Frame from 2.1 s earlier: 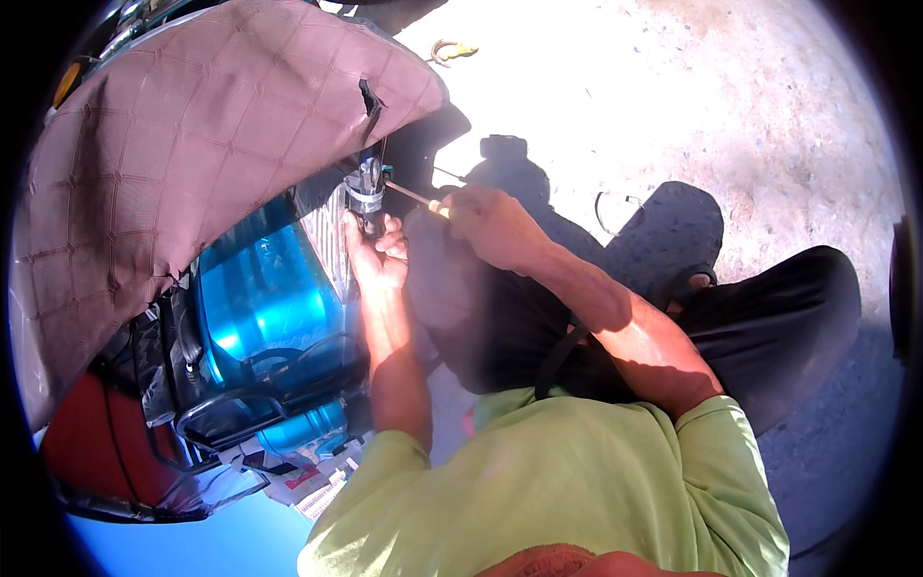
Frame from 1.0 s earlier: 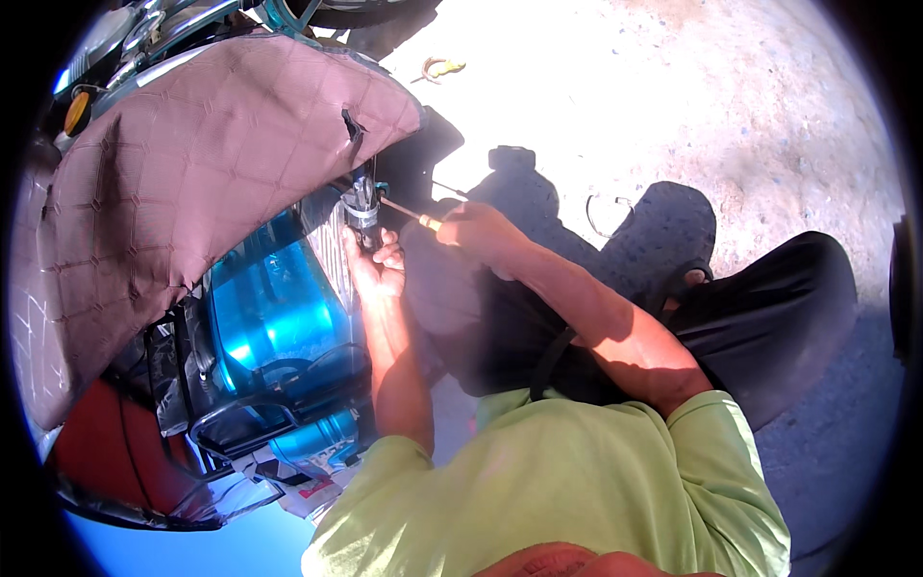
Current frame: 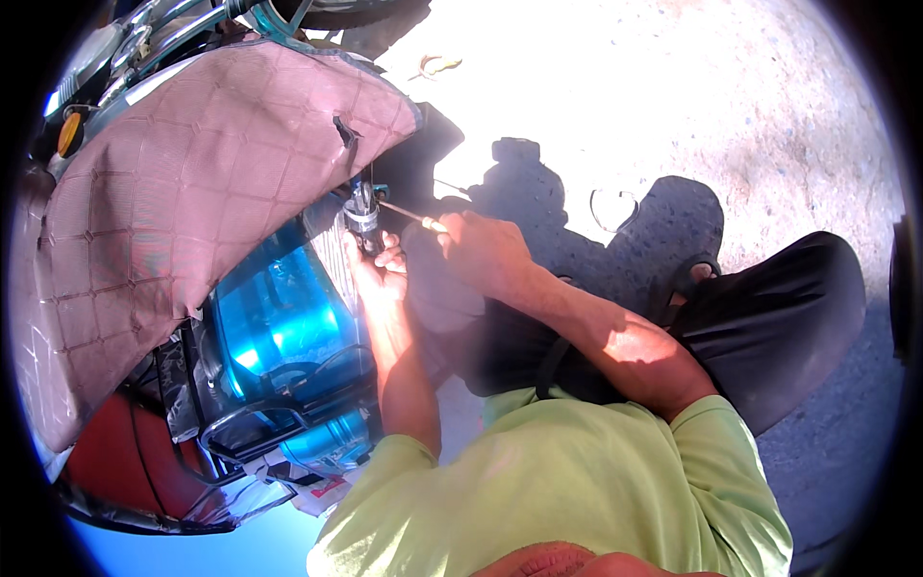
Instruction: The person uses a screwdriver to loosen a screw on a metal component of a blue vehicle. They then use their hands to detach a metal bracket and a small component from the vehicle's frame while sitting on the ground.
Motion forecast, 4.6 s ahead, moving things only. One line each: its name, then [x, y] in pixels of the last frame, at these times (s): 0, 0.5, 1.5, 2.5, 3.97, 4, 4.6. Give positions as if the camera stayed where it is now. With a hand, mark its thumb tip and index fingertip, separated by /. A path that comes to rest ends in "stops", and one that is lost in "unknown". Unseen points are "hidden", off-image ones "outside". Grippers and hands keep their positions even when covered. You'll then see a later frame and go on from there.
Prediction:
right hand: [448, 236]/[457, 234] [449, 222]/[445, 221] [443, 230]/[438, 212] [446, 248]/[440, 220] [445, 215]/[437, 226] stops

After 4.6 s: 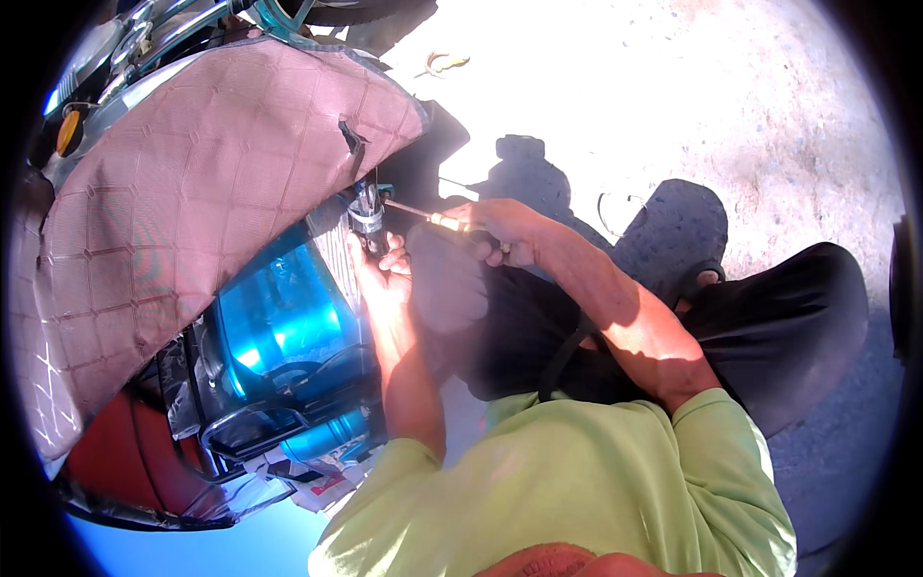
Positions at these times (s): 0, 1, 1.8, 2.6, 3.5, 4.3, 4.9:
right hand: [457, 216]/[444, 224] [464, 232]/[452, 230] [457, 230]/[450, 225] [454, 225]/[443, 216] [452, 242]/[445, 218] [442, 226]/[436, 227] [456, 231]/[467, 221]

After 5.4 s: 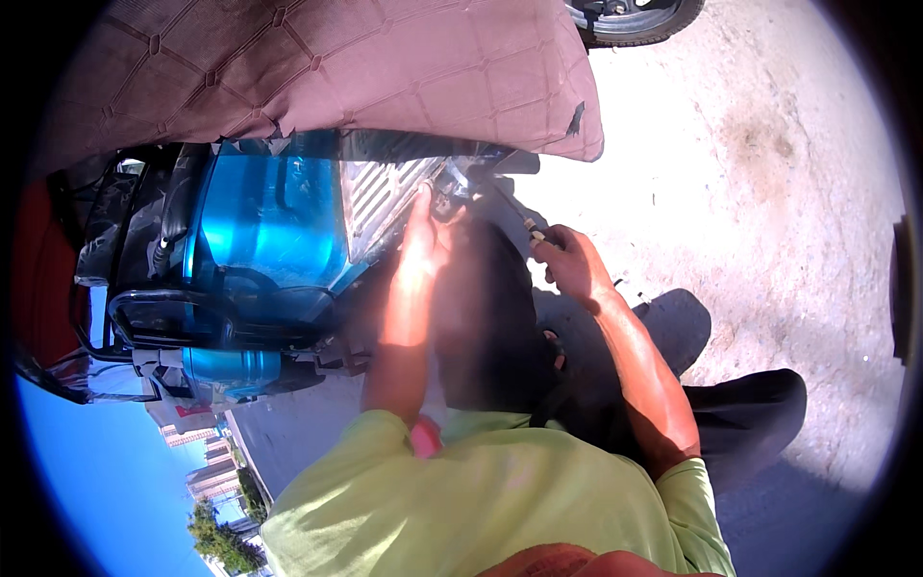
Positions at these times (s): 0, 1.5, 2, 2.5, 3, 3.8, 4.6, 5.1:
yellow and black screwdriver: [532, 229] [529, 202] [431, 166] [407, 147] [421, 146] [397, 171] [446, 144] [473, 175]
left hand: [420, 184]/[458, 197] [444, 198]/[466, 185] [461, 200]/[483, 189] [453, 193]/[472, 179] [456, 197]/[476, 183] [442, 197]/[468, 183] [438, 198]/[469, 184] [448, 195]/[468, 187]
right hand: [537, 242]/[537, 246] [547, 235]/[553, 201] [431, 155]/[443, 152] [402, 145]/[415, 131] [409, 136]/[432, 130] [390, 174]/[411, 159] [432, 126]/[466, 120] [489, 170]/[492, 161]

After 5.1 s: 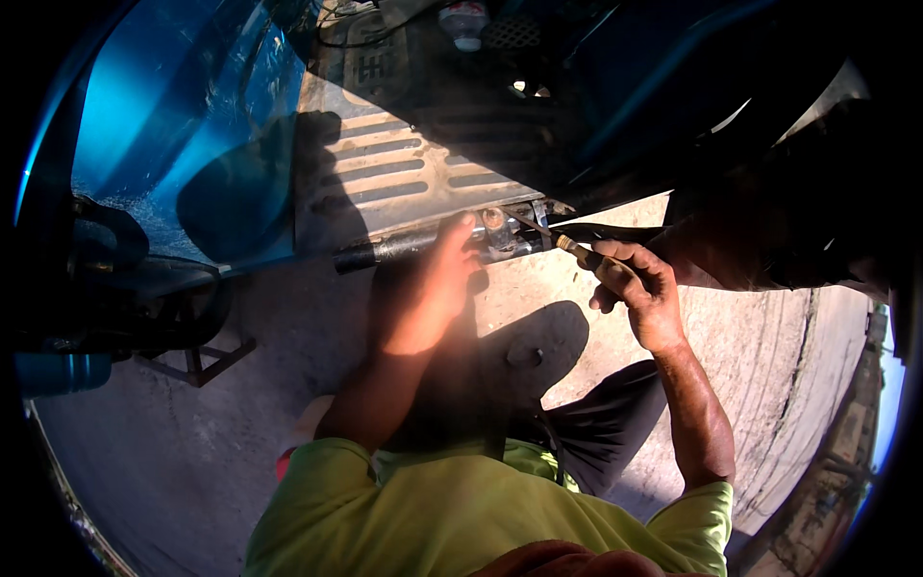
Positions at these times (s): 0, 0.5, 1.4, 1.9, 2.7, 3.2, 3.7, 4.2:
yellow and black screwdriver: [570, 247] [570, 184] [612, 212] [602, 248] [533, 184] [586, 276] [573, 362] [573, 372]
open metal hose clamp: [524, 355] [524, 355] [524, 355] [524, 355] [524, 355] [524, 355] [524, 355] [538, 315]
left hand: [464, 216]/[477, 213] [464, 211]/[483, 213] [455, 218]/[474, 216] [459, 224]/[479, 217] [482, 254]/[489, 262] [489, 356]/[492, 340] [502, 341]/[507, 338] [505, 318]/[514, 313]
right hand: [611, 268]/[598, 250] [553, 197]/[566, 158] [631, 238]/[651, 206] [630, 279]/[652, 244] [504, 200]/[538, 162] [610, 284]/[616, 239] [578, 360]/[582, 352] [560, 330]/[555, 302]

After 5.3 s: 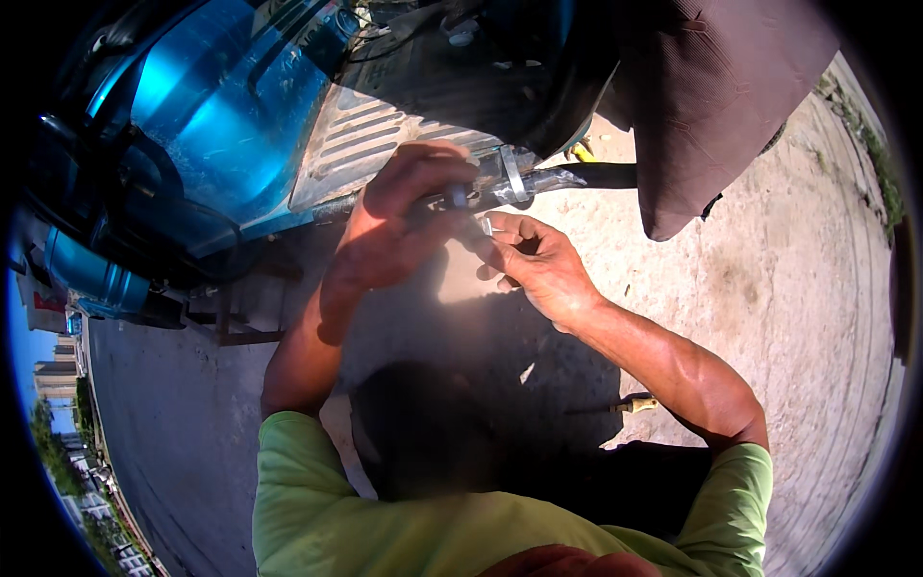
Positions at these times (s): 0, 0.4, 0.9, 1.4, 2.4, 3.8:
open metal hose clamp: [470, 216] [469, 211] [474, 215] [511, 222] [524, 180] [546, 201]
left hand: [452, 219]/[469, 174] [458, 216]/[470, 171] [461, 219]/[471, 175] [482, 235]/[489, 190] [515, 189]/[498, 133] [540, 210]/[523, 134]
right hand: [480, 244]/[485, 225] [478, 240]/[484, 225] [494, 235]/[494, 228] [560, 225]/[565, 222] [587, 196]/[595, 182] [579, 213]/[567, 218]

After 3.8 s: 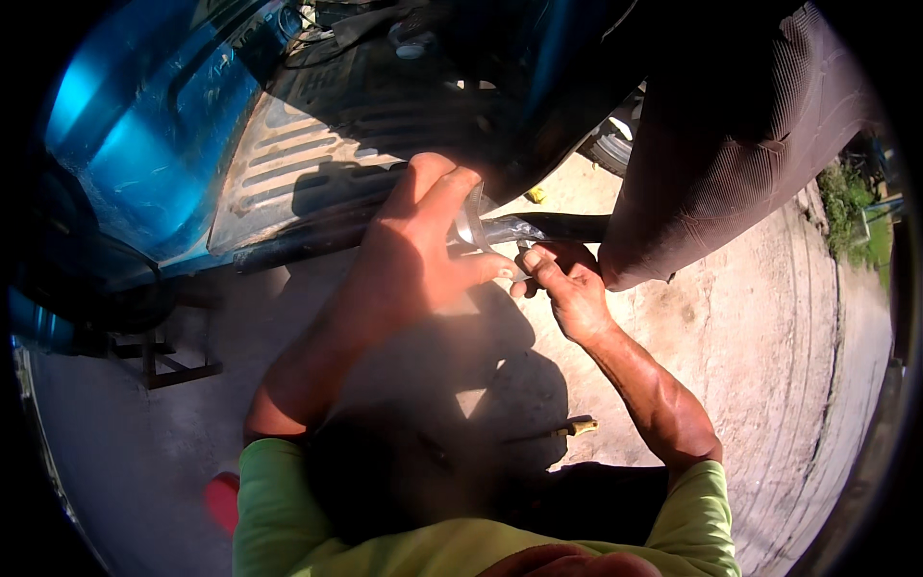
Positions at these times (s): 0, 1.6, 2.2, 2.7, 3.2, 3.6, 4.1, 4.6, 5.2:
open metal hose clamp: [498, 252] [468, 237] [462, 238] [464, 231] [487, 228] [490, 226] [479, 230] [482, 224] [441, 211]
left hand: [492, 264]/[480, 177] [441, 175]/[419, 167] [450, 165]/[425, 152] [464, 148]/[464, 125] [458, 157]/[448, 152] [463, 158]/[451, 155] [459, 166]/[452, 151] [458, 167]/[445, 163] [433, 150]/[412, 151]
right hand: [529, 257]/[514, 261] [509, 178]/[499, 145] [513, 196]/[508, 159] [511, 210]/[506, 169] [511, 214]/[507, 170] [505, 219]/[503, 172] [500, 218]/[502, 175] [494, 220]/[504, 172] [490, 224]/[502, 178]

